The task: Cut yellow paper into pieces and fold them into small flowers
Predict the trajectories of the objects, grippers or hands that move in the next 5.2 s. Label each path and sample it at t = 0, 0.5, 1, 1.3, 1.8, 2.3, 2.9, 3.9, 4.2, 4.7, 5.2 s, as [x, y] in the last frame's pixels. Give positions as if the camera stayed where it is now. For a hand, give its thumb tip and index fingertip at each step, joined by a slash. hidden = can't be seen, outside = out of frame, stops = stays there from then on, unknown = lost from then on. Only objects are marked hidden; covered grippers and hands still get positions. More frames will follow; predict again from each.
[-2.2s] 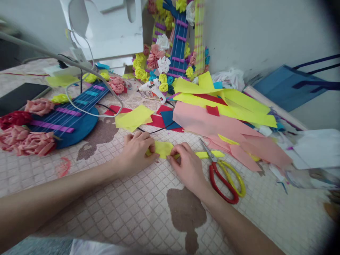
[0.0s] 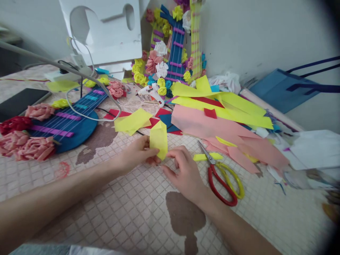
yellow paper strip: [158, 140] [159, 150] [163, 153] stops
left hand: [161, 150]/[158, 146] [148, 148]/[147, 141] [152, 151]/[152, 153] [152, 153]/[152, 156] [150, 155]/[151, 158] [150, 154]/[150, 156] [151, 153]/[150, 156] [150, 154]/[149, 156] [150, 153]/[153, 154] [154, 154]/[153, 152] [150, 152]/[157, 154]
right hand: [166, 164]/[166, 158] [176, 158]/[169, 160] [177, 161]/[171, 160] [175, 161]/[172, 164] [177, 162]/[175, 164] [177, 161]/[176, 164] [176, 160]/[176, 162] [175, 159]/[175, 162] [176, 159]/[172, 159] [172, 158]/[173, 157] [171, 162]/[169, 157]

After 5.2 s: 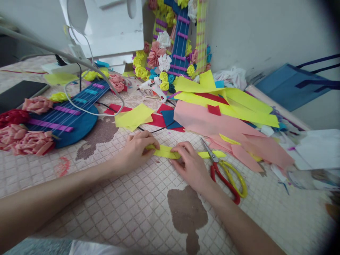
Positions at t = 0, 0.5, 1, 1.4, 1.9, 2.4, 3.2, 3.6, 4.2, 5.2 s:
yellow paper strip: [165, 152] [163, 151] [165, 150] [165, 149] [165, 149] [164, 151] [165, 151] [166, 154] [163, 151] [218, 145]
left hand: [152, 149]/[158, 150] [156, 154]/[159, 150] [156, 148]/[155, 150] [154, 144]/[153, 146] [153, 144]/[153, 145] [160, 150]/[160, 143] [159, 148]/[159, 151] [160, 150]/[159, 154] [154, 145]/[157, 142] [201, 144]/[200, 142]
right hand: [173, 159]/[171, 154] [175, 156]/[171, 155] [176, 153]/[174, 156] [176, 148]/[177, 152] [176, 149]/[176, 150] [175, 151]/[175, 154] [171, 156]/[170, 156] [168, 160]/[169, 154] [173, 156]/[175, 162] [223, 177]/[231, 175]

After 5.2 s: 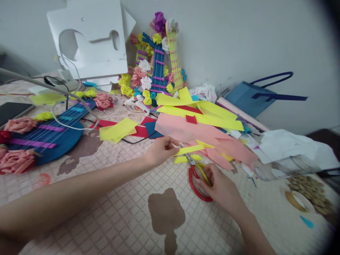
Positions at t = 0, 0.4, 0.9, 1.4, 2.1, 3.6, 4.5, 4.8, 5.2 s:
yellow paper strip: [189, 149] [191, 157] [191, 153] [191, 157] [186, 158] stops
red and yellow scissors: [195, 170] [197, 171] [207, 164] [195, 169] [192, 166] [185, 164] stops
stack of yellow paper pieces: [118, 130] [118, 130] [118, 130] [118, 130] [118, 130] [133, 139] [133, 143] stops
left hand: [177, 150]/[177, 148] [174, 158]/[179, 154] [174, 158]/[179, 154] [175, 158]/[178, 154] [161, 159]/[167, 158] [139, 162]/[142, 157] [121, 149]/[123, 145] [123, 153]/[124, 145] [123, 147]/[123, 143]
right hand: [200, 178]/[207, 175] [199, 177]/[207, 173] [208, 172]/[220, 173] [198, 177]/[207, 175] [189, 166]/[192, 168] [152, 167]/[151, 166] [141, 170]/[134, 158] [140, 170]/[132, 160] [141, 169]/[130, 162]

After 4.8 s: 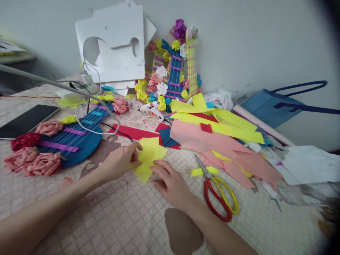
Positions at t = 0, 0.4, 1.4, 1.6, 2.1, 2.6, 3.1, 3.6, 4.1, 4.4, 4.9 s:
yellow paper rectangle: [145, 166] [145, 167] [145, 164] [158, 159] [164, 165] [175, 160] [168, 167] [168, 169] [166, 172] stops
left hand: [139, 161]/[140, 152] [140, 155]/[140, 150] [145, 153]/[143, 154] [152, 170]/[152, 160] [156, 187]/[165, 173] [155, 178]/[166, 166] [156, 191]/[167, 179] [158, 184]/[164, 186] [157, 183]/[159, 186] stops
right hand: [157, 181]/[149, 170] [157, 180]/[148, 172] [157, 186]/[147, 182] [163, 181]/[158, 176] [173, 180]/[170, 182] [187, 169]/[186, 168] [176, 185]/[174, 186] [176, 187]/[174, 191] [178, 189]/[175, 192] [175, 186]/[173, 189] [174, 184]/[173, 187]

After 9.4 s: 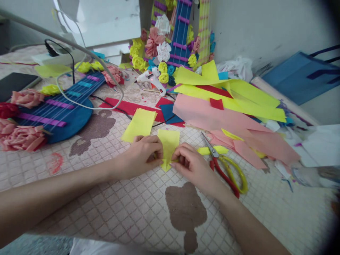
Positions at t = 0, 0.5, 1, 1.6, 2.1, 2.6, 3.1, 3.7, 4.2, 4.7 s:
left hand: [161, 160]/[158, 160] [160, 159]/[159, 160] [160, 159]/[159, 160] [161, 158]/[159, 159] [157, 161]/[157, 163] [159, 159]/[158, 161] [159, 158]/[159, 160] [160, 158]/[161, 158] [161, 161]/[162, 160] [162, 175]/[162, 160]
right hand: [174, 163]/[175, 164] [174, 162]/[174, 164] [174, 161]/[173, 163] [173, 161]/[173, 163] [175, 166]/[176, 167] [174, 162]/[175, 164] [174, 162]/[174, 164] [174, 162]/[171, 163] [173, 164]/[171, 163] [171, 174]/[171, 164]

